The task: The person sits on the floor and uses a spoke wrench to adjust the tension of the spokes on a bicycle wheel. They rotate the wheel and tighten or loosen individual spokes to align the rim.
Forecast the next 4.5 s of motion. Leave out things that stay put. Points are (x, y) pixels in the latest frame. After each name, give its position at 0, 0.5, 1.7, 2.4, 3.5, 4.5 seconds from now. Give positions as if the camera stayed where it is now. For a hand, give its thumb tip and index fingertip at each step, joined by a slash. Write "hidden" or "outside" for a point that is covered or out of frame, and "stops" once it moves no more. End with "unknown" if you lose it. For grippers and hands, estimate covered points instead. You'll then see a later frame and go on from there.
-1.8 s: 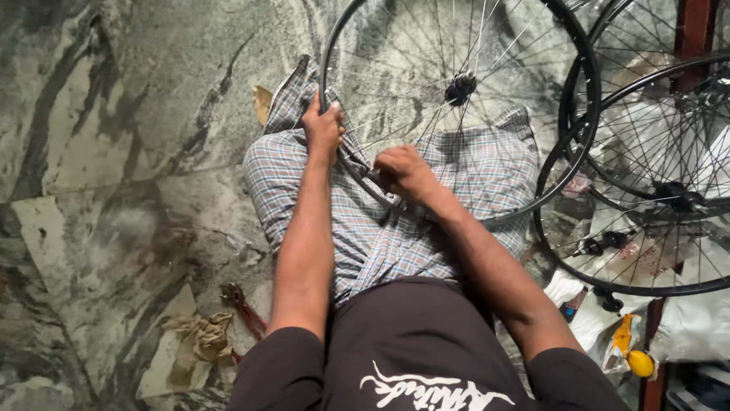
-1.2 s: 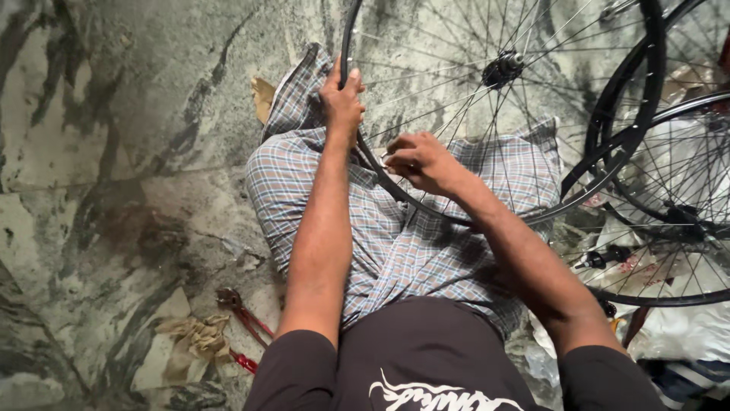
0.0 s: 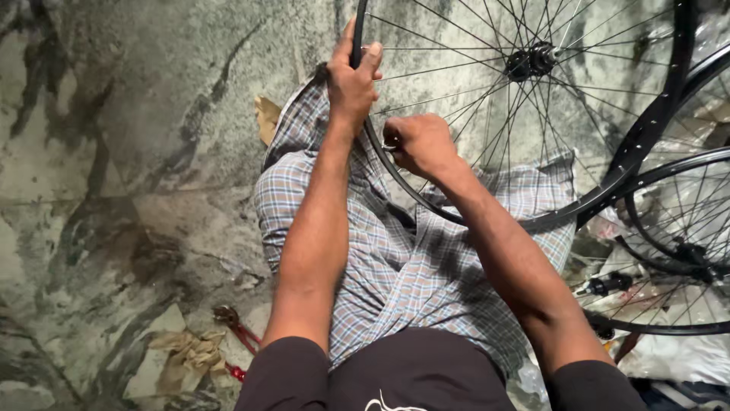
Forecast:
black spoked bicycle wheel: (529, 62) (550, 67) (547, 73) (555, 58) (547, 70) (544, 73)
small round metal spoke wrench: (390, 144) (395, 139) (397, 139) (422, 129) (404, 136) (396, 138)
left hand: (377, 50)/(356, 21) (359, 43)/(364, 23) (365, 48)/(369, 32) (389, 50)/(377, 20) (389, 53)/(378, 25) (390, 56)/(377, 23)
right hand: (397, 148)/(392, 139) (405, 143)/(404, 130) (394, 158)/(395, 132) (410, 137)/(415, 125) (405, 146)/(406, 123) (401, 131)/(407, 126)

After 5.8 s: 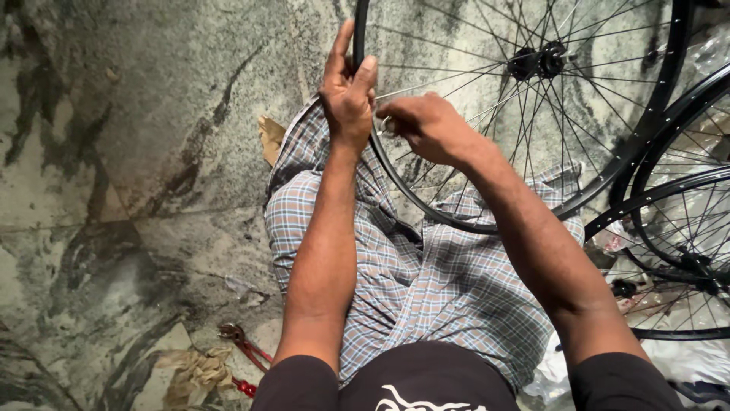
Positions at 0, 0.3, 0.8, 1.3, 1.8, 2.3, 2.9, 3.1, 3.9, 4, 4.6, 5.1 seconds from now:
small round metal spoke wrench: (387, 123) (386, 133) (388, 138) (384, 138) (383, 140) (385, 137) (379, 134) (388, 141) (388, 141) (389, 137) (383, 132) (389, 136)
left hand: (371, 64)/(349, 27) (370, 65)/(356, 35) (367, 69)/(353, 38) (366, 66)/(350, 37) (362, 70)/(345, 39) (361, 65)/(344, 34) (355, 60)/(344, 36) (356, 59)/(349, 32) (351, 52)/(351, 31) (352, 50)/(352, 29) (351, 55)/(353, 35) (352, 56)/(353, 36)
right hand: (397, 127)/(382, 117) (392, 151)/(383, 123) (395, 156)/(391, 149) (386, 153)/(373, 131) (394, 158)/(386, 150) (389, 147)/(384, 132) (388, 137)/(373, 126) (397, 158)/(393, 151) (400, 158)/(385, 134) (400, 153)/(400, 141) (390, 146)/(391, 137) (401, 139)/(385, 128)

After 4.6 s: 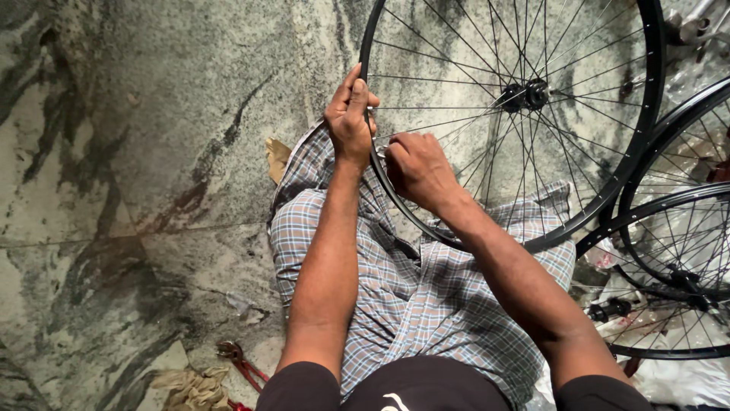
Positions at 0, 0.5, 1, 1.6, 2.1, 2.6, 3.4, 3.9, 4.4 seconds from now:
small round metal spoke wrench: (383, 152) (388, 155) (412, 130) (388, 147) (387, 149) (415, 144) (398, 170) (391, 163) (404, 166)
left hand: (358, 83)/(361, 66) (359, 83)/(360, 67) (371, 100)/(359, 75) (350, 80)/(358, 67) (359, 84)/(358, 73) (358, 85)/(360, 74) (364, 85)/(363, 71) (362, 84)/(364, 70) (368, 82)/(371, 72)
right hand: (389, 165)/(390, 156) (399, 159)/(385, 148) (411, 138)/(414, 131) (393, 152)/(386, 144) (395, 164)/(386, 153) (416, 153)/(417, 143) (397, 176)/(393, 167) (388, 159)/(394, 162) (415, 162)/(400, 158)

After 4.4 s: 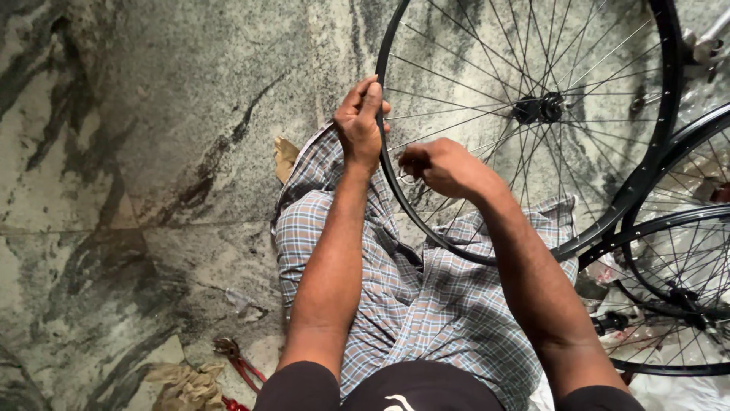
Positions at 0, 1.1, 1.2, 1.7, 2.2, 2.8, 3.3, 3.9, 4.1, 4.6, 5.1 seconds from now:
small round metal spoke wrench: (406, 171) (396, 161) (403, 153) (388, 122) (385, 123) (397, 137) (381, 99) (399, 131) (425, 100) (385, 93) (383, 112)
left hand: (373, 86)/(377, 76) (368, 89)/(372, 87) (368, 89)/(372, 86) (364, 86)/(376, 95) (366, 87)/(374, 102) (364, 88)/(371, 93) (362, 89)/(367, 85) (373, 94)/(375, 81) (373, 94)/(375, 81) (368, 96)/(369, 83) (367, 89)/(366, 103)
right hand: (417, 167)/(403, 163) (398, 167)/(394, 155) (399, 157)/(400, 148) (395, 131)/(395, 121) (390, 125)/(388, 118) (403, 138)/(396, 132) (392, 105)/(387, 95) (403, 142)/(406, 132) (421, 104)/(426, 98) (389, 89)/(392, 86) (400, 117)/(388, 101)

